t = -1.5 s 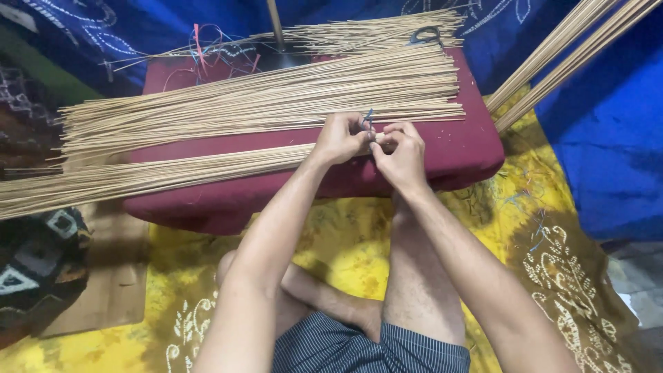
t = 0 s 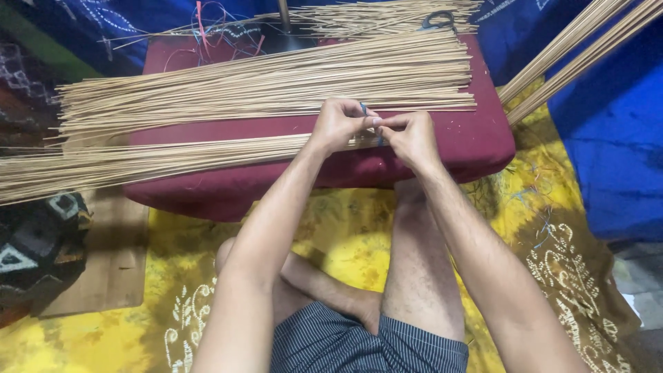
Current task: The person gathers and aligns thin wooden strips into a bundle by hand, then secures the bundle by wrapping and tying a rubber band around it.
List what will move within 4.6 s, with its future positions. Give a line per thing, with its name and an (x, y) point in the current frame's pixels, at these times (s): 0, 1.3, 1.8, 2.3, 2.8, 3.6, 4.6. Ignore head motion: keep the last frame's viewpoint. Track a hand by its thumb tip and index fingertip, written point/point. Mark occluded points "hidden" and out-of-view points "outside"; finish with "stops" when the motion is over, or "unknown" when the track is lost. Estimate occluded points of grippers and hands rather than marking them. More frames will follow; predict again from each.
left hand: (379, 124)/(375, 117) (367, 115)/(375, 107) (375, 133)/(379, 108) (374, 127)/(379, 103) (366, 120)/(375, 105) (380, 123)/(373, 126) (378, 115)/(374, 120)
right hand: (382, 133)/(379, 123) (380, 125)/(377, 121) (380, 123)/(380, 119) (390, 126)/(387, 127) (388, 125)/(387, 124) (385, 117)/(386, 126) (384, 144)/(382, 148)

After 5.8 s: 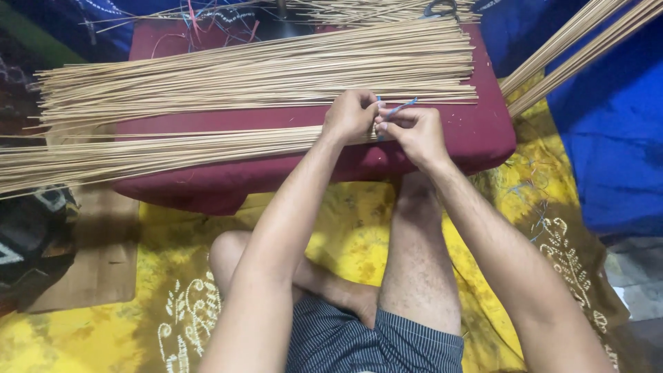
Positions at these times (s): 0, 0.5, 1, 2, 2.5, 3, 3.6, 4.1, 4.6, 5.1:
blue tying band: (385, 112) (390, 127) (384, 120) (383, 119) (379, 126) (373, 134) (376, 136) (376, 122) (376, 137) (379, 140)
left hand: (377, 108)/(378, 111) (380, 112)/(383, 110) (381, 118)/(383, 116) (376, 112)/(372, 111) (380, 120)/(383, 114) (367, 129)/(373, 100) (370, 129)/(378, 100) (370, 127)/(372, 96) (371, 128)/(374, 98) (376, 129)/(379, 99)
right hand: (381, 124)/(380, 114) (388, 126)/(383, 119) (385, 130)/(378, 124) (383, 128)/(391, 123) (382, 128)/(375, 125) (379, 127)/(380, 124) (382, 128)/(381, 123) (382, 128)/(379, 125) (387, 129)/(386, 125) (386, 129)/(386, 128)

